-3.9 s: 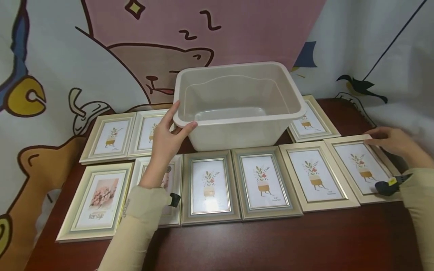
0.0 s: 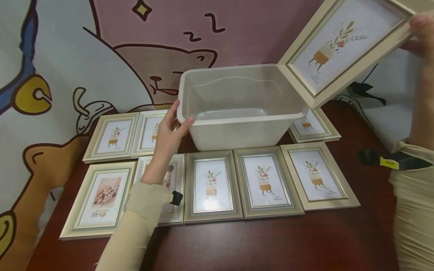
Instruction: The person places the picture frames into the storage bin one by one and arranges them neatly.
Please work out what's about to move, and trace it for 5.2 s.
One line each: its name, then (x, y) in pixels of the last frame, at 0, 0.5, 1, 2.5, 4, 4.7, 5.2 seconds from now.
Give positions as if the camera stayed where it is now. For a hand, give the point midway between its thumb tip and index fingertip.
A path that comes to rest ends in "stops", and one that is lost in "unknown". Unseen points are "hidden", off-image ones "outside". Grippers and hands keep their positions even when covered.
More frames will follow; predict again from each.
cream picture frame with plant print: hidden (314, 51) (292, 69) (281, 99) stops

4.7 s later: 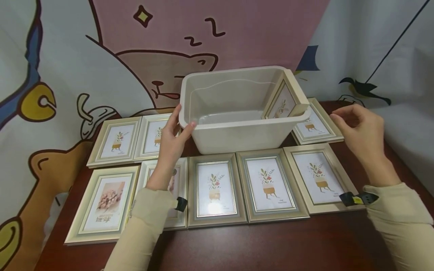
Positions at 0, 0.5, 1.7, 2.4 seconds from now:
right hand: (341, 113) (347, 123) (336, 146) (333, 151)

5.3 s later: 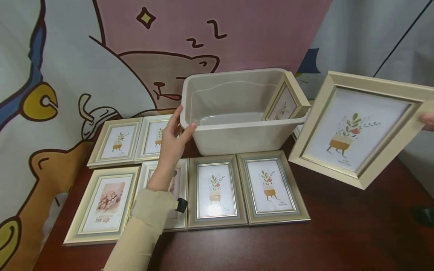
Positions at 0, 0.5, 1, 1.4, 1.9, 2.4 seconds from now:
cream picture frame with plant print: hidden hidden (328, 62) (307, 54) (280, 83) (276, 102)

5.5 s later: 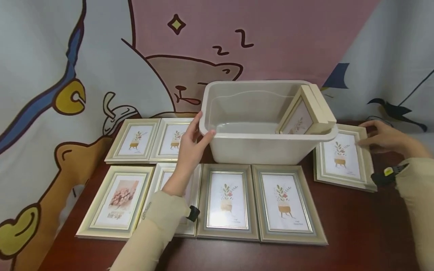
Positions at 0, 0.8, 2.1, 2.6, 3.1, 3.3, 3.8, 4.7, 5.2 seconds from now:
cream picture frame with plant print: hidden (357, 155) hidden (401, 55) (328, 70) (307, 86) (296, 107) (291, 116) (291, 115)

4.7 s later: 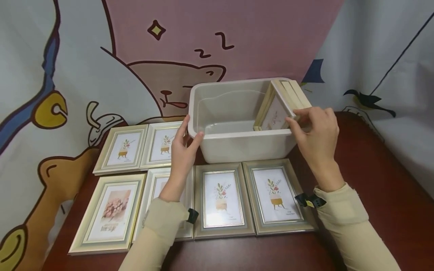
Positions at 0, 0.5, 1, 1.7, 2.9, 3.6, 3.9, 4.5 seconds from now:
gray-gold picture frame with plant print: (276, 195) (276, 195) (276, 195) (276, 195) (276, 195) (278, 193) (282, 192) (290, 186)
right hand: (298, 114) (300, 113) (330, 119) (326, 137) (296, 162) (296, 165) (303, 161) (327, 156)

